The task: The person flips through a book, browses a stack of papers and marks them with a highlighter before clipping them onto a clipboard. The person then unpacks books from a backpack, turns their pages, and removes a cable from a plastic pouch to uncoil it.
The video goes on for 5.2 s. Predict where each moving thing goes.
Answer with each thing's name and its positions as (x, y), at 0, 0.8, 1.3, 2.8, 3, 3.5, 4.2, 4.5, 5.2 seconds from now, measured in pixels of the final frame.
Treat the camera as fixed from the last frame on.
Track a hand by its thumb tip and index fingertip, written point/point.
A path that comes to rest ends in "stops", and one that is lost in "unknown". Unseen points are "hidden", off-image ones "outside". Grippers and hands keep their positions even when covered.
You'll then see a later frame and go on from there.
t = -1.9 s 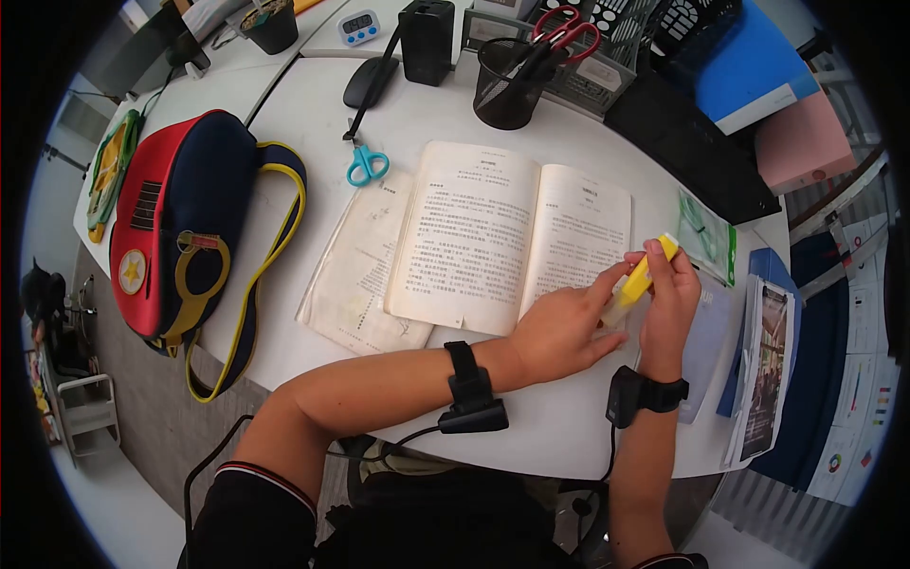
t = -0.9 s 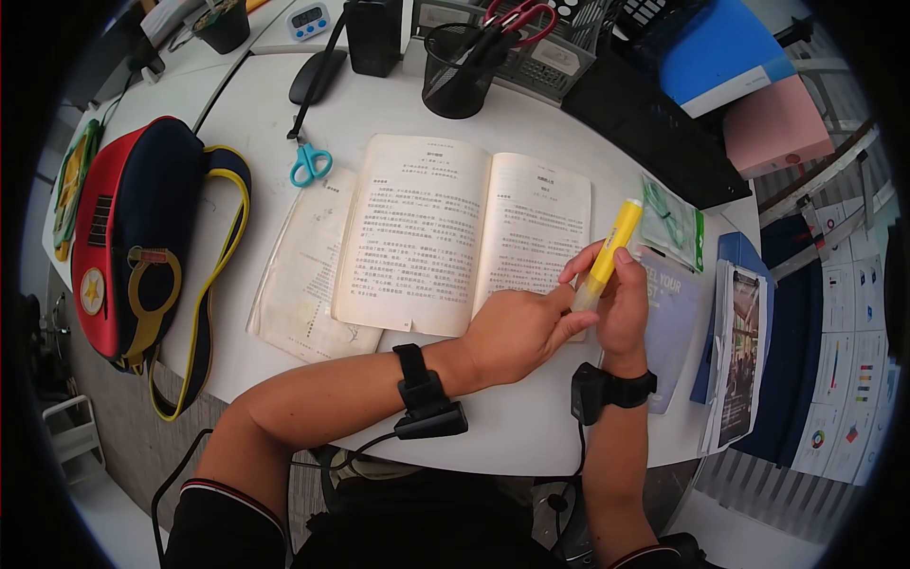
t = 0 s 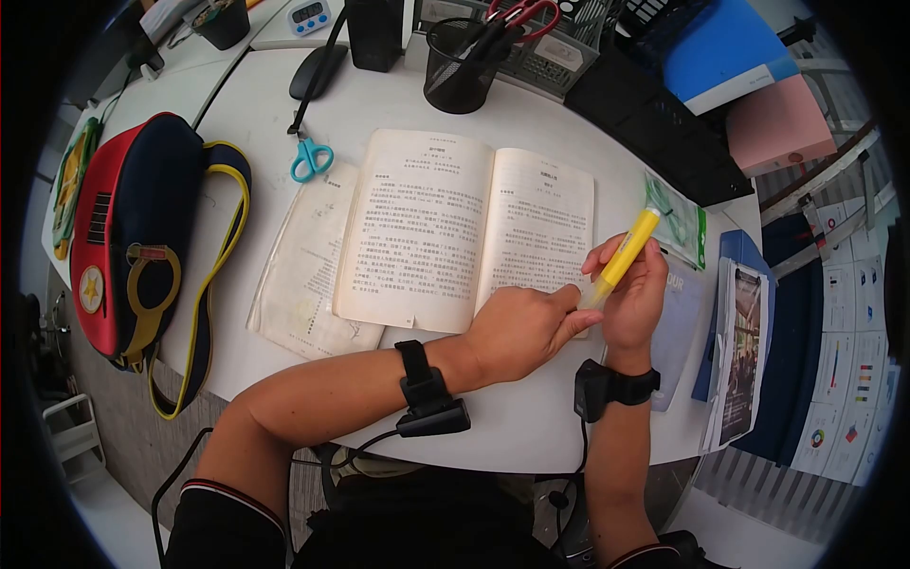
yellow highlighter: (621, 259) (630, 256) (669, 233) (671, 239) (669, 230) (654, 244) (654, 259) (651, 251) (654, 235)
right hand: (659, 241)/(608, 259) (658, 238)/(632, 232) (676, 243)/(659, 217) (684, 245)/(668, 230) (681, 247)/(666, 225) (681, 245)/(662, 236) (677, 244)/(660, 228) (671, 250)/(656, 214) (669, 245)/(658, 238)

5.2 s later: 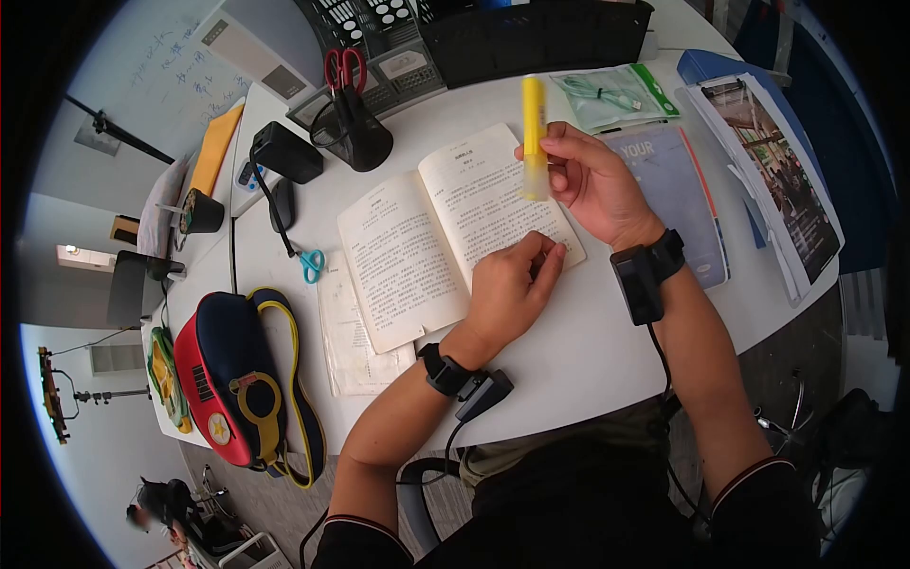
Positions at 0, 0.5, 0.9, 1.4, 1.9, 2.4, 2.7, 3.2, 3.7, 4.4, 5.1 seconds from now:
yellow highlighter: (535, 137) (514, 173) (489, 233) (495, 241) (487, 186) (573, 153) (571, 153) (571, 155) (571, 152) (559, 161) (555, 161)
left hand: (560, 252)/(549, 256) (559, 254)/(551, 258) (560, 253)/(550, 256) (568, 267)/(555, 269) (570, 268)/(555, 273) (524, 291)/(499, 240) (510, 302)/(482, 239) (501, 298)/(485, 251) (457, 278)/(445, 264) (373, 308)/(367, 303) (437, 308)/(378, 263)
right hand: (554, 132)/(542, 135) (541, 149)/(524, 145) (521, 167)/(517, 167) (530, 229)/(499, 203) (506, 195)/(505, 183) (572, 113)/(558, 131) (569, 116)/(555, 135) (566, 114)/(559, 135) (572, 114)/(560, 139) (555, 122)/(544, 149) (550, 124)/(538, 149)

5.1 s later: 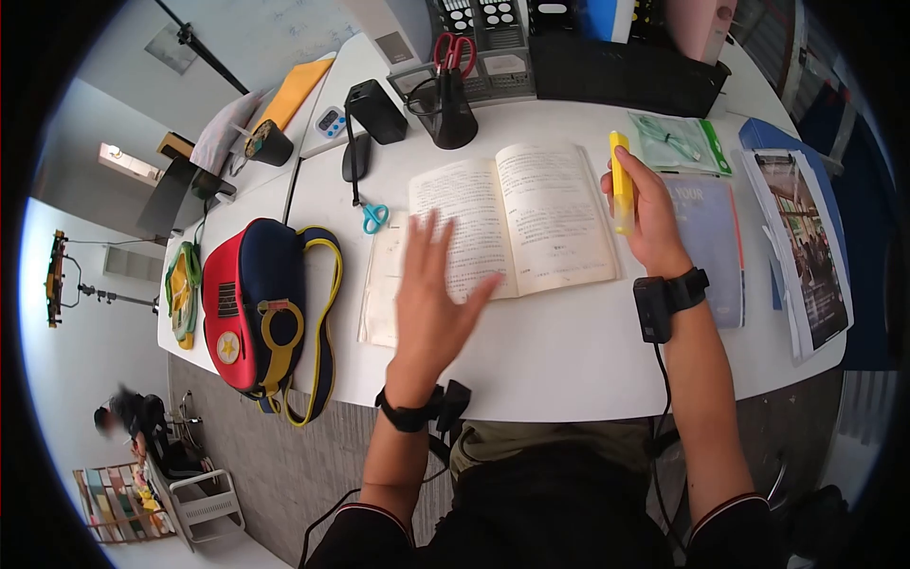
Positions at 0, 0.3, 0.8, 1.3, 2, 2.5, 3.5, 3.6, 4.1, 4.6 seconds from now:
yellow highlighter: (621, 182) (621, 184) (614, 187) (610, 189) (611, 189) (610, 187) (561, 214) (557, 214) (563, 208) (566, 220)
left hand: (492, 278)/(452, 224) (541, 305)/(505, 230) (404, 294)/(356, 275) (391, 239)/(361, 233) (350, 220)/(347, 204) (466, 233)/(456, 215) (560, 277)/(535, 231) (556, 273)/(532, 231) (529, 250)/(533, 228) (540, 256)/(526, 234)
right hand: (625, 150)/(610, 169) (625, 151)/(610, 168) (618, 154)/(606, 172) (611, 157)/(604, 176) (610, 159)/(598, 177) (608, 162)/(597, 173) (573, 227)/(552, 194) (569, 234)/(548, 201) (563, 243)/(549, 223) (558, 249)/(544, 228)

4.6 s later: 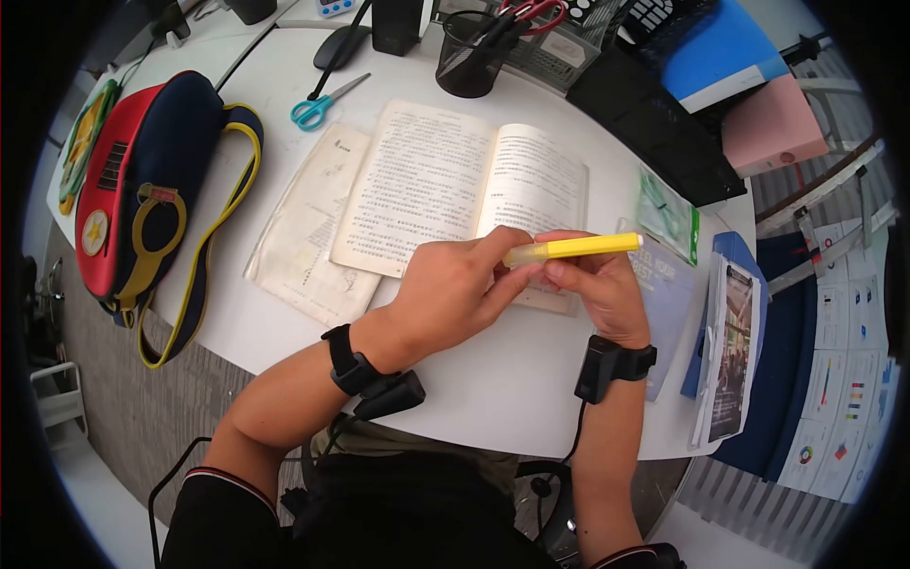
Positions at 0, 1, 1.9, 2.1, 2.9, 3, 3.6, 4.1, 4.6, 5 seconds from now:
yellow highlighter: (574, 248) (552, 296) (583, 231) (581, 226) (567, 213) (551, 219) (564, 234) (568, 249) (552, 248) (538, 208)
left hand: (530, 273)/(524, 241) (517, 275)/(523, 236) (523, 261)/(523, 221) (524, 262)/(522, 224) (528, 266)/(529, 244) (527, 266)/(530, 246) (525, 279)/(527, 251) (522, 276)/(521, 259) (525, 280)/(537, 246) (521, 261)/(520, 228)
right hand: (548, 271)/(539, 240) (541, 276)/(535, 230) (558, 253)/(549, 232) (558, 256)/(547, 231) (560, 257)/(546, 226) (557, 259)/(544, 228) (543, 277)/(530, 236) (542, 279)/(528, 234) (547, 269)/(526, 240) (553, 254)/(534, 242)

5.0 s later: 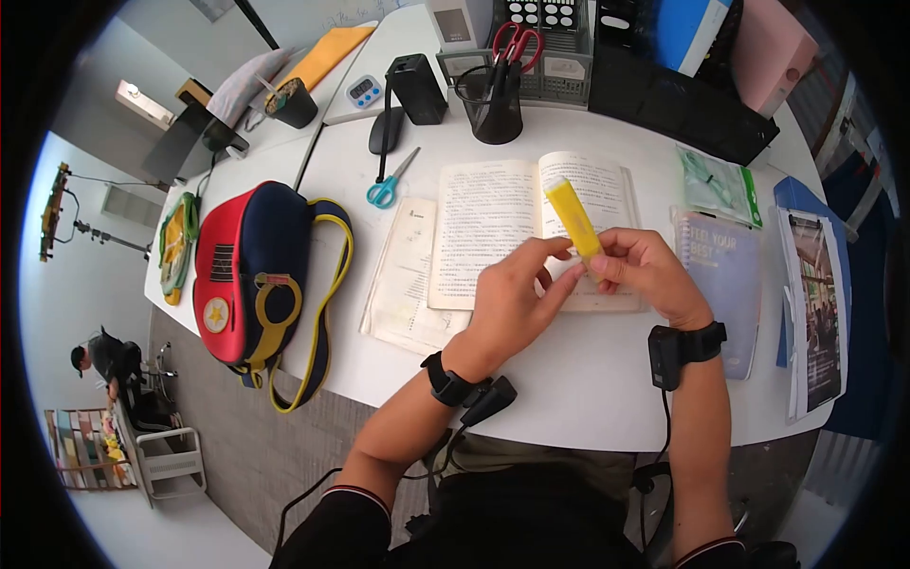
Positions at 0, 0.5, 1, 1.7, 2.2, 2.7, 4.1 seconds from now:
yellow highlighter: (574, 223) (619, 211) (622, 215) (620, 198) hidden hidden hidden
worn stack of yellowed pages: (409, 277) (422, 281) (419, 281) (495, 178) (588, 184) (597, 184) (607, 193)
left hand: (571, 272)/(564, 245) (423, 286)/(369, 262) (410, 283)/(373, 275) (397, 201)/(428, 199) (500, 201)/(535, 190) (502, 203)/(548, 190) (509, 208)/(551, 194)
right hand: (595, 259)/(582, 253) (616, 233)/(630, 244) (619, 237)/(636, 237) (620, 220)/(633, 198) (678, 219)/(632, 202) (689, 225)/(643, 203) (697, 234)/(650, 204)

